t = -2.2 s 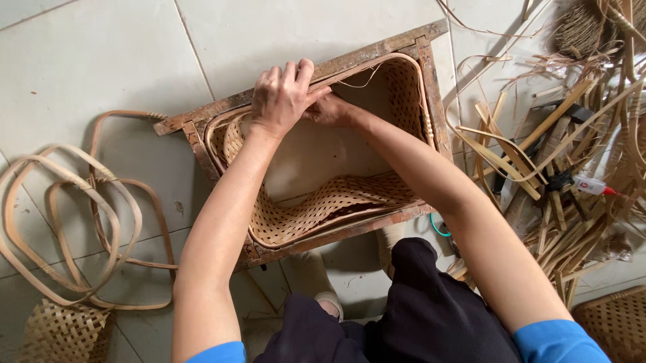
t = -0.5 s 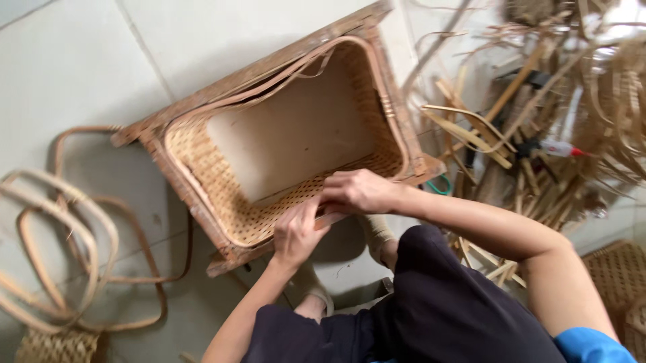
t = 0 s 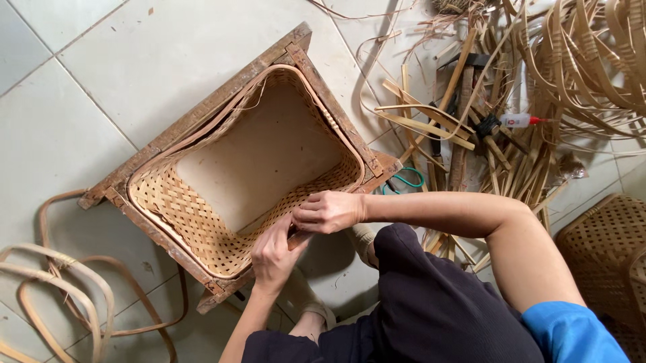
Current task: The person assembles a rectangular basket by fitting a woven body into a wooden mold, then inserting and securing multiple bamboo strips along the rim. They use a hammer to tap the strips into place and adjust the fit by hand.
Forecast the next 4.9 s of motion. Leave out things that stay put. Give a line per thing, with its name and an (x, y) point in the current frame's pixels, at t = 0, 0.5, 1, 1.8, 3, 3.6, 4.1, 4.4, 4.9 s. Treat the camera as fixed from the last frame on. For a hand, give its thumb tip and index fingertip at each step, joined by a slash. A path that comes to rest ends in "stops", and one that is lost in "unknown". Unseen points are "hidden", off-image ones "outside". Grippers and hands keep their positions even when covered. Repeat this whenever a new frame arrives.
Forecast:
woven bamboo basket body: (247, 173) (248, 167) (248, 173) (229, 181) stops
rectangular bamboo strip hoop: hidden hidden hidden (529, 6) (256, 169) (251, 160) (245, 165) (242, 165) (249, 163)
left hand: (308, 237)/(286, 217) (303, 236)/(292, 213) (305, 235)/(289, 210) (292, 209)/(287, 192) (312, 199)/(313, 198) (294, 187)/(299, 177) (245, 160)/(238, 151) (204, 153)/(195, 137) (222, 143)/(223, 154)
right hand: (313, 229)/(299, 219) (311, 232)/(301, 217) (387, 110)/(392, 105) (576, 48)/(562, 41) (245, 95)/(251, 88) (273, 94)/(282, 90) (290, 76)/(275, 73) (311, 119)/(293, 94) (307, 135)/(290, 113)

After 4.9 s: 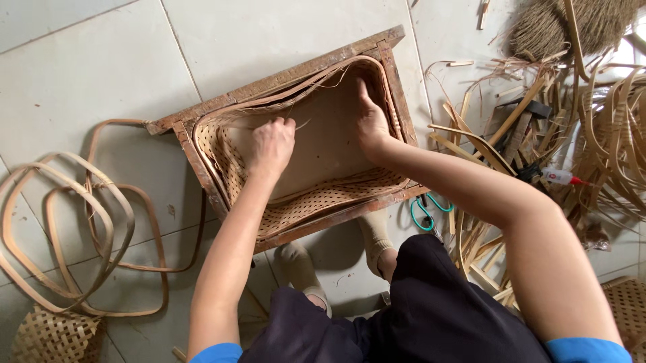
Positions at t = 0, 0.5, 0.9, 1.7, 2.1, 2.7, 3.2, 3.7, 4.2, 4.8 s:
woven bamboo basket body: (300, 148) (300, 148) (300, 148) (300, 148) (301, 147) (306, 143) (305, 145) (301, 147) (331, 147) (331, 147)
rectangular bamboo strip hoop: (305, 144) (302, 146) (302, 145) (302, 145) (301, 147) (304, 142) (306, 142) (305, 143) (366, 166) (366, 166)
left hand: (285, 119)/(282, 130) (282, 107)/(278, 103) (273, 193)/(267, 196) (278, 195)/(282, 199) (286, 205)/(315, 197) (298, 202)/(320, 200) (306, 91)/(274, 69) (304, 89)/(273, 74) (368, 249)/(369, 209) (374, 263)/(378, 252)
right hand: (368, 132)/(356, 108) (343, 171)/(343, 163) (321, 183)/(320, 185) (324, 177)/(322, 176) (337, 184)/(329, 188) (339, 187)/(334, 193) (305, 128)/(301, 122) (295, 108)/(298, 109) outside outside

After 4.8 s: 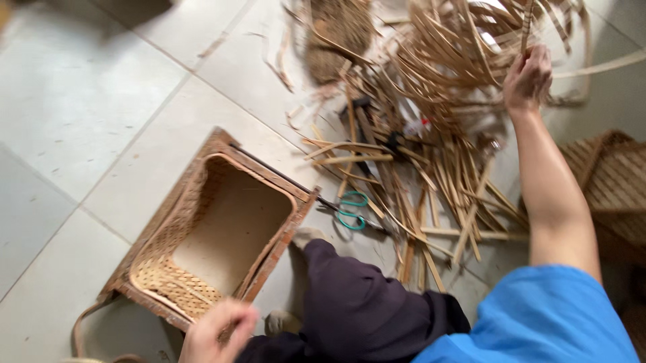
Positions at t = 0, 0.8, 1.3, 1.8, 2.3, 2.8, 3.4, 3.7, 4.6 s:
rectangular bamboo strip hoop: (550, 45) (223, 194) (225, 217) (208, 215) (214, 212) (216, 212) (216, 214) (193, 208) (203, 211)
left hand: (253, 305)/(251, 294) (159, 307)/(130, 298) (225, 316)/(220, 312) (238, 321)/(212, 317) (246, 315)/(222, 314) (243, 314)/(222, 313) (238, 311)/(219, 310) stops
right hand: (519, 60)/(521, 61) (273, 269)/(230, 279) (267, 284)/(238, 291) (247, 289)/(235, 291) (176, 282)/(179, 276) (153, 283)/(162, 274) (234, 143)/(237, 126) (217, 130)/(225, 129) (254, 228)/(247, 216)

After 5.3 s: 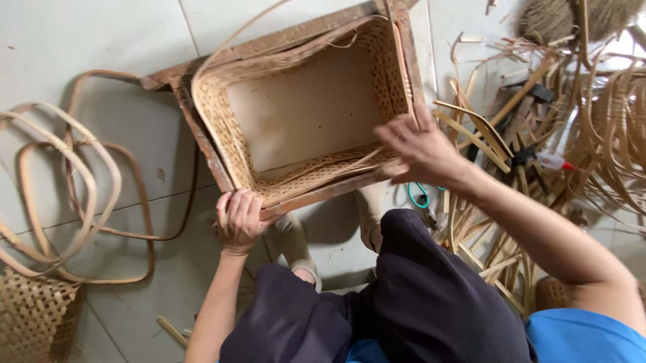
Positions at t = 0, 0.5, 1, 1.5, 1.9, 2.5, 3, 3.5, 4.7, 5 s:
rectangular bamboo strip hoop: (304, 94) (306, 98) (305, 97) (309, 100) (305, 101) (307, 100) (307, 104) (308, 101) (309, 108) (311, 115)
left hand: (285, 210)/(260, 200) (288, 207)/(261, 197) (285, 206)/(256, 198) (287, 211)/(258, 199) (283, 214)/(256, 199) (251, 203)/(256, 195) (282, 216)/(258, 201) stops
right hand: (388, 186)/(372, 137) (406, 166)/(397, 149) (362, 193)/(349, 159) (322, 183)/(316, 177) (316, 184)/(312, 180) (289, 194)/(286, 190) (392, 180)/(382, 151) (404, 175)/(393, 153) (273, 29)/(275, 29) (289, 60)/(288, 60)

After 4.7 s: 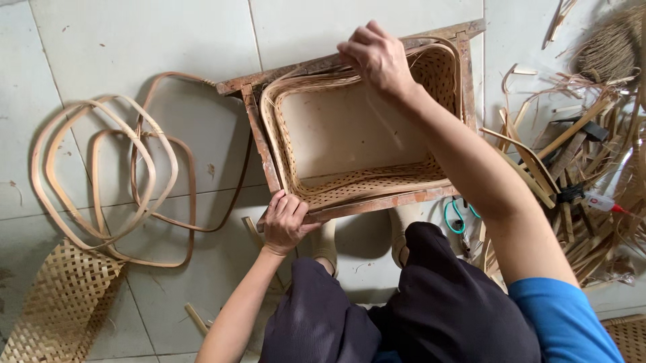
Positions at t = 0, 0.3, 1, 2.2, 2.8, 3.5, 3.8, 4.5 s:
rectangular bamboo strip hoop: (363, 123) (364, 130) (362, 130) (361, 126) (349, 128) (349, 130) (349, 128) (357, 134)
left hand: (320, 222)/(304, 205) (323, 223)/(304, 207) (340, 107)/(354, 68) (343, 103)/(362, 80) (340, 96)/(353, 79) (352, 111)/(355, 106) (355, 99)/(354, 96) (380, 92)/(351, 43)
right hand: (341, 47)/(342, 47) (352, 77)/(350, 76) (364, 101)/(358, 90) (284, 145)/(282, 134) (449, 118)/(459, 103) (457, 100)/(457, 100) (454, 97)/(456, 99) (345, 209)/(344, 199)

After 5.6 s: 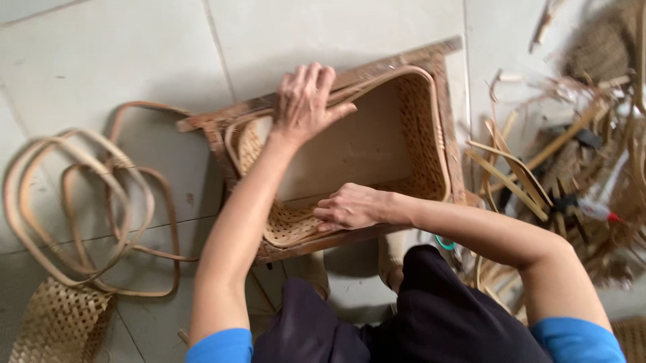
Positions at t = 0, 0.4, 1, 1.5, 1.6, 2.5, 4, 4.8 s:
left hand: (354, 107)/(326, 71) (222, 144)/(205, 136) (229, 142)/(205, 140) (348, 109)/(318, 67) (351, 109)/(320, 71) (360, 208)/(359, 200) (362, 232)/(358, 200) (365, 226)/(357, 204)
right hand: (320, 226)/(322, 211) (304, 119)/(303, 109) (305, 120)/(305, 114) (327, 230)/(331, 222) (328, 228)/(334, 220) (431, 188)/(436, 187) (240, 187)/(256, 182) (246, 191)/(261, 186)

